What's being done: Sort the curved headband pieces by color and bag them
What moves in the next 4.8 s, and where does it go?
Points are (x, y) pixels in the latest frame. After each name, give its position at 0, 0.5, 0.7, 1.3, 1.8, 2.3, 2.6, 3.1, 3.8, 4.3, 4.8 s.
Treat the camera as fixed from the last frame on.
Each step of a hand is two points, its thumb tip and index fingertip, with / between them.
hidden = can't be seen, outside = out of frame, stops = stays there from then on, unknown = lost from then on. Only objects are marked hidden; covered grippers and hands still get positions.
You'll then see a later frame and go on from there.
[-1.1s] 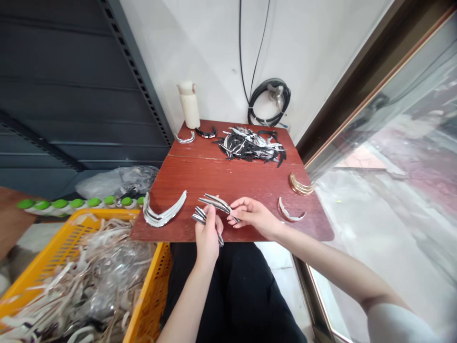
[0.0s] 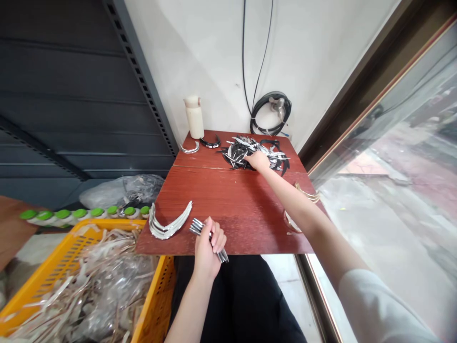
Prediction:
bundle of black and silver curved headband pieces: (208, 239) (214, 235) (214, 234) (216, 235) (218, 236) (248, 257) (270, 270) (284, 271) (283, 274) (265, 285) (241, 309)
black and silver curved headband piece: hidden hidden hidden (242, 156) (246, 188) (275, 236) (291, 255) (300, 266) (310, 279) (310, 285) (245, 306)
left hand: (213, 218)/(213, 234) (217, 215)/(220, 223) (219, 217)/(219, 225) (220, 220)/(221, 226) (223, 219)/(224, 224) (260, 241)/(258, 239) (288, 262)/(279, 256) (300, 265)/(293, 282) (299, 267)/(290, 280) (272, 265)/(276, 281) (242, 272)/(248, 279)
right hand: (246, 158)/(250, 160) (224, 227)/(217, 228) (229, 201)/(222, 198) (250, 155)/(249, 158) (258, 172)/(261, 175) (302, 231)/(299, 236) (319, 264)/(317, 269) (311, 272)/(304, 274) (328, 294)/(324, 293) (316, 249)/(308, 248) (239, 267)/(233, 263)

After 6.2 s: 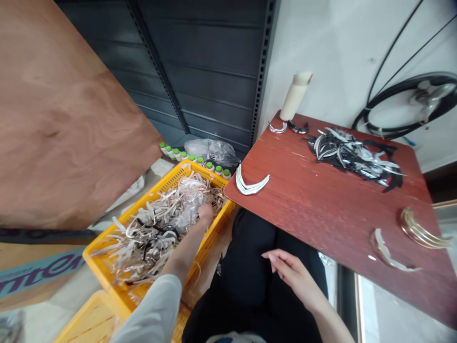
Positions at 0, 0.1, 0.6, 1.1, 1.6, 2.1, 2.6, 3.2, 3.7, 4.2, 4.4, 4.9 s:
bundle of black and silver curved headband pieces: hidden hidden (197, 242) (255, 255) (259, 263) (281, 267) (280, 271) (282, 272) (302, 278) (303, 284) (294, 287) (282, 283)
clear plastic zip bag: hidden (195, 198) (219, 234) (263, 247) (264, 246) (269, 246) (244, 262) (243, 264) (252, 260) (259, 257) (263, 254) (247, 264)
right hand: (270, 254)/(262, 257) (268, 252)/(260, 255) (234, 242)/(234, 242) (289, 250)/(283, 257) (295, 258)/(296, 258) (279, 277)/(279, 261) (283, 266)/(286, 271) (278, 269)/(281, 272) (310, 268)/(313, 283) (302, 274)/(302, 283) (283, 277)/(283, 279) (264, 280)/(256, 250)

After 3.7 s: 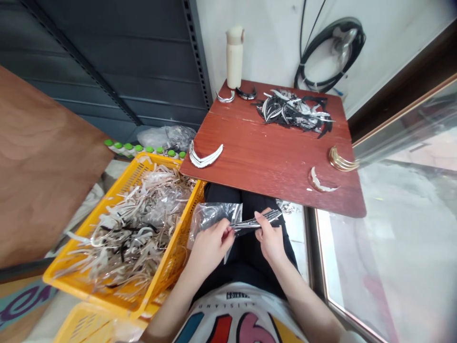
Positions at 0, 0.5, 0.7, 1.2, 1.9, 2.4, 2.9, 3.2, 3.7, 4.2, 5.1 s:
bundle of black and silver curved headband pieces: (255, 222) (255, 226) (248, 230) (237, 230) (223, 230) (239, 225) (260, 219) (245, 208) hidden hidden (228, 222)
clear plastic zip bag: (214, 223) (217, 219) (218, 215) (200, 229) (225, 234) (267, 243) (314, 209) (294, 205) (265, 211) (248, 205) (241, 222)
left hand: (230, 231)/(228, 237) (230, 231)/(230, 234) (234, 233)/(234, 235) (227, 230)/(228, 235) (225, 225)/(218, 211) (232, 236)/(228, 200) (272, 219)/(268, 210) (252, 206)/(247, 204) (242, 196)/(250, 192) (235, 185)/(237, 186) (197, 201)/(201, 206)
right hand: (259, 211)/(265, 223) (253, 218)/(256, 225) (237, 225)/(239, 227) (225, 234)/(216, 213) (249, 221)/(246, 225) (266, 220)/(273, 224) (339, 185)/(342, 191) (322, 188)/(322, 193) (269, 202)/(259, 207) (252, 199)/(247, 195) (252, 209)/(256, 207)

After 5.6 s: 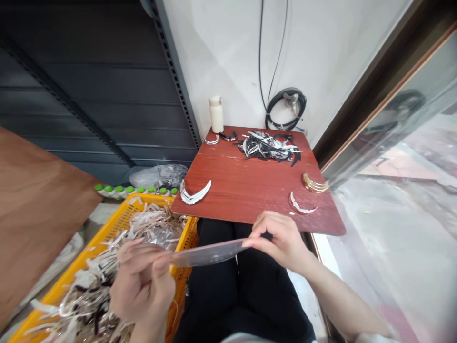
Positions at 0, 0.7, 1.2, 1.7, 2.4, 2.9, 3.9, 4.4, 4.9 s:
bundle of black and silver curved headband pieces: (211, 258) outside hidden hidden hidden hidden hidden hidden hidden
clear plastic zip bag: (208, 253) hidden outside outside hidden hidden hidden hidden hidden
black curved headband piece: hidden hidden hidden hidden hidden hidden (237, 144) (243, 148) (223, 135)
right hand: (245, 245)/(254, 242) (197, 266)/(205, 269) (192, 273)/(202, 272) (191, 271)/(202, 272) (186, 264)/(199, 268) (254, 169)/(254, 171) (238, 142)/(238, 141) (245, 148)/(242, 147) (224, 137)/(222, 134)

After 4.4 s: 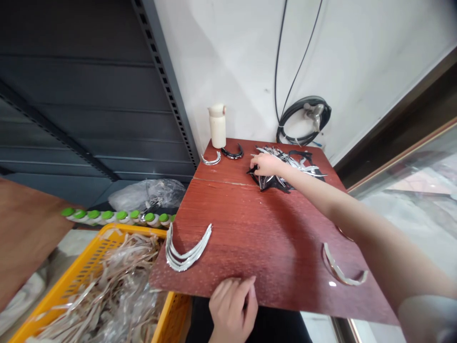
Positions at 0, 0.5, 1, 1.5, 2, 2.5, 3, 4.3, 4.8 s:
black curved headband piece: (252, 171) (227, 153) stops
small bunch of black and silver curved headband pieces: hidden hidden hidden hidden hidden hidden (277, 174) (265, 272) (258, 273)
black and silver curved headband piece: hidden hidden hidden hidden hidden hidden hidden (311, 176) (291, 266)
left hand: (246, 286)/(255, 279) (245, 289)/(254, 281) (245, 291)/(254, 283) (245, 291)/(254, 282) (246, 288)/(254, 282) (248, 283)/(256, 278) (250, 282)/(255, 275) (263, 265)/(264, 267) (260, 263)/(263, 272)
right hand: (256, 171)/(251, 169) (229, 157)/(227, 153) (213, 163)/(211, 164) (230, 156)/(230, 154) (248, 158)/(247, 157) (301, 167)/(301, 168) (278, 178)/(279, 181) (312, 172)/(308, 178) (292, 240)/(285, 244)

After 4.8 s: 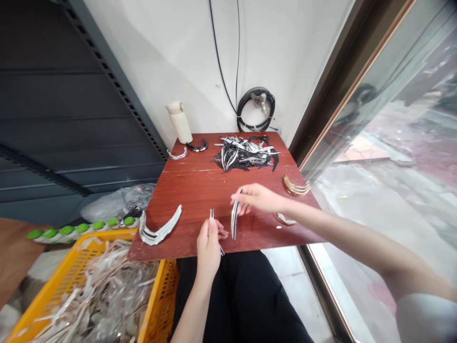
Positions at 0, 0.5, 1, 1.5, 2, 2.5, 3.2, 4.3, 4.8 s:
small bunch of black and silver curved headband pieces: (214, 229) (219, 223) (293, 260) (306, 270) (296, 272) (240, 281) (176, 288) (217, 227) (216, 227)
black and silver curved headband piece: (235, 215) (228, 223) (313, 270) (321, 281) (311, 269) (284, 290) hidden hidden hidden
left hand: (214, 219)/(221, 230) (224, 221)/(224, 227) (298, 256)/(299, 270) (318, 266)/(316, 282) (294, 262)/(304, 263) (222, 270)/(237, 277) (149, 277)/(170, 279) (212, 219)/(213, 205) (210, 218)/(213, 209)
right hand: (232, 195)/(233, 203) (226, 210)/(234, 220) (304, 240)/(302, 251) (320, 286)/(319, 297) (316, 286)/(323, 309) (261, 292)/(265, 299) (222, 334)/(214, 313) (253, 158)/(254, 158) (262, 147)/(264, 151)

